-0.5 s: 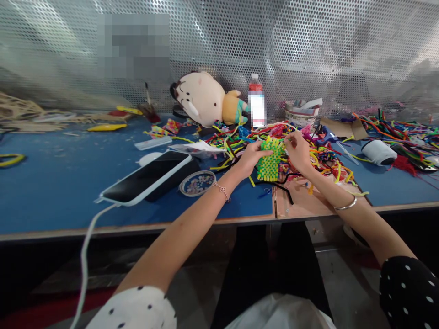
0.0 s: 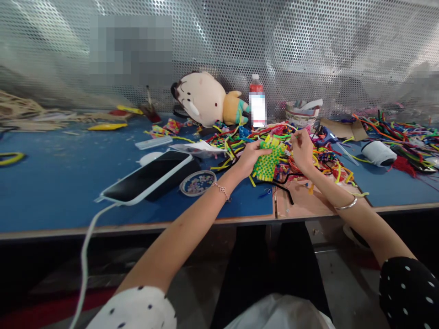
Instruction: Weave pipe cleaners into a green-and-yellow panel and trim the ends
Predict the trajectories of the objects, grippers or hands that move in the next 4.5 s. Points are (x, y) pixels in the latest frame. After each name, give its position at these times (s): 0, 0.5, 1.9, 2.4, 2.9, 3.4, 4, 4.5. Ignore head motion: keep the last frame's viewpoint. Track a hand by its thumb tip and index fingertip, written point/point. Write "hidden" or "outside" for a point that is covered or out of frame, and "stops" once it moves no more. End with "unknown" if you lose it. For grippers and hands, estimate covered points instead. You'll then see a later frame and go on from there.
right hand: (292, 137)/(292, 138) (289, 139)/(284, 137) (288, 140)/(286, 140) (294, 139)/(289, 137) (291, 141)/(286, 139) (290, 141)/(287, 139) (281, 143)/(282, 143) (282, 140)/(286, 144)

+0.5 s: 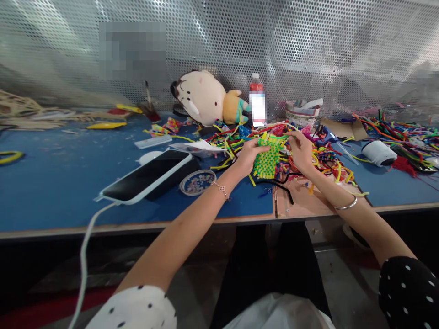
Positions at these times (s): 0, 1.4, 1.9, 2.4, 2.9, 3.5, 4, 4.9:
right hand: (290, 138)/(284, 136) (289, 140)/(286, 139) (294, 139)/(289, 137) (291, 140)/(287, 138) (290, 140)/(287, 139) (281, 143)/(282, 142) (283, 139)/(287, 143) (284, 146)/(278, 143)

